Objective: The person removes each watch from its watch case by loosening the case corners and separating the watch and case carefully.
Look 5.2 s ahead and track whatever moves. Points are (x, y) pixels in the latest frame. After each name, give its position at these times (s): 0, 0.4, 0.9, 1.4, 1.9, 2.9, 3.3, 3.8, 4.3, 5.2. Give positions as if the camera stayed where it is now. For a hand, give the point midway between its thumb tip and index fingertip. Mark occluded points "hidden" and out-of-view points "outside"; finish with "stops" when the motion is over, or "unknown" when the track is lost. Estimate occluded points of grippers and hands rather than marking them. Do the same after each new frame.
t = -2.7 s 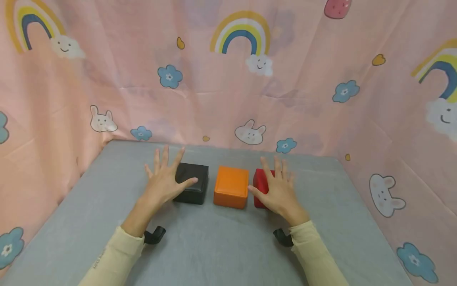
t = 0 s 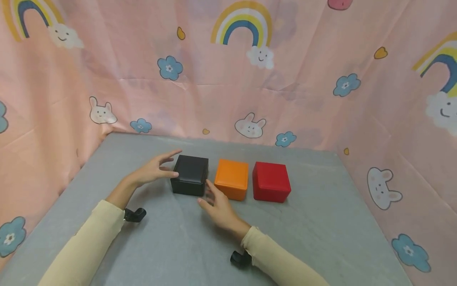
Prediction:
left hand: (188, 161) (190, 167) (190, 169) (190, 169) (190, 167) (191, 162) (191, 158) (192, 154) (191, 149) (187, 141)

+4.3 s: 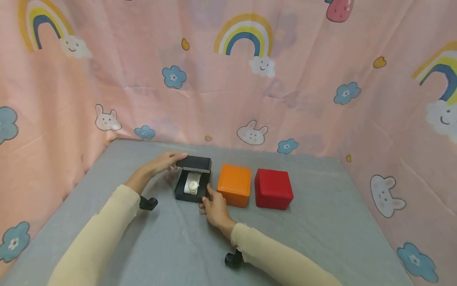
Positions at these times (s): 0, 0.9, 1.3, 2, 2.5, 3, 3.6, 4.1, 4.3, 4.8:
left hand: (194, 154) (190, 147) (189, 150) (186, 153) (183, 153) (181, 155) (187, 163) (203, 169) (206, 171) (203, 173)
right hand: (213, 190) (212, 190) (212, 191) (210, 192) (212, 193) (219, 197) (235, 193) (250, 187) (246, 188) (231, 191)

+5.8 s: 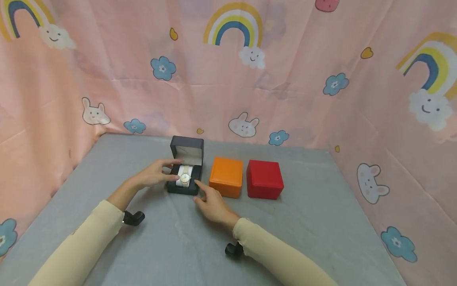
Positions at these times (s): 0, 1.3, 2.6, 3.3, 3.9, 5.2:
gold wristwatch with cream strap: (185, 178) (185, 178) (185, 182) (185, 182) (183, 172) (176, 172)
white watch cushion: (184, 176) (184, 176) (184, 175) (185, 174) (183, 170) (174, 170)
left hand: (189, 169) (190, 171) (192, 174) (192, 174) (188, 167) (180, 167)

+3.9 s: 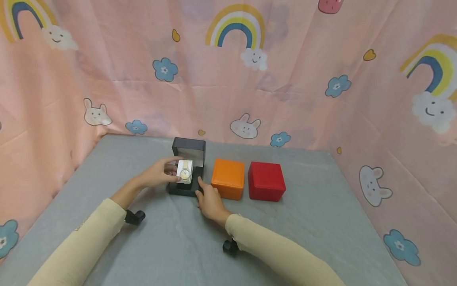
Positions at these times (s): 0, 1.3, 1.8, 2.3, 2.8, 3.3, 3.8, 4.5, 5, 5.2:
gold wristwatch with cream strap: (184, 174) (177, 173) (177, 174) (176, 176) (178, 179) (184, 182) (186, 182) (188, 184) (187, 188) (187, 189)
white watch cushion: (184, 172) (176, 172) (175, 172) (175, 175) (177, 178) (182, 180) (185, 181) (185, 184) (186, 187) (185, 187)
left hand: (190, 168) (181, 168) (180, 169) (181, 171) (183, 174) (189, 176) (191, 176) (191, 179) stops
right hand: (204, 183) (204, 185) (204, 186) (204, 182) (205, 180) (205, 173) (200, 175) (194, 181) (191, 187) (190, 187)

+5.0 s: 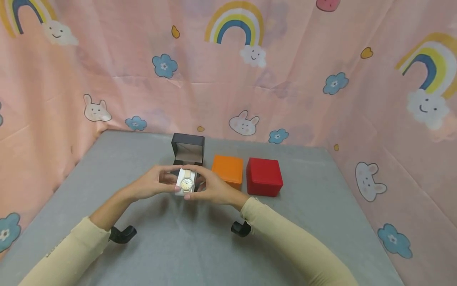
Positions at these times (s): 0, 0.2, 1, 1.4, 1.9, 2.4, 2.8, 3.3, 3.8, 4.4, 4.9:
gold wristwatch with cream strap: (186, 184) (186, 184) (191, 180) (191, 180) (190, 180) (189, 182) (191, 178) (192, 180) stops
right hand: (191, 182) (190, 182) (191, 180) (192, 179) (191, 180) (193, 181) (192, 178) (191, 178) (191, 178) (193, 177) (195, 173)

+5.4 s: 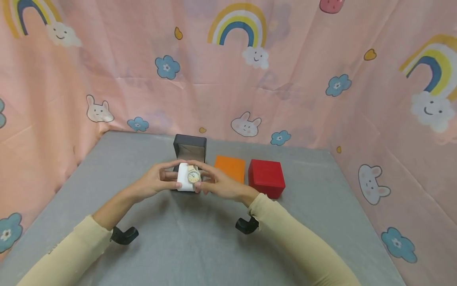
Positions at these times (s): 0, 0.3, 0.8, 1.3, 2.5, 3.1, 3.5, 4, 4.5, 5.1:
gold wristwatch with cream strap: (194, 176) (196, 177) (199, 179) (198, 181) (200, 184) (198, 189) (200, 180) (202, 183) (205, 178) (208, 177)
white watch cushion: (186, 177) (185, 176) (186, 176) (185, 176) (183, 180) (182, 182) (183, 176) (181, 180) (176, 176) (176, 174)
left hand: (192, 173) (190, 172) (190, 171) (190, 171) (189, 174) (189, 177) (189, 170) (186, 174) (180, 171) (179, 170)
right hand: (197, 174) (197, 172) (200, 173) (201, 177) (204, 179) (205, 181) (201, 174) (203, 177) (206, 176) (211, 175)

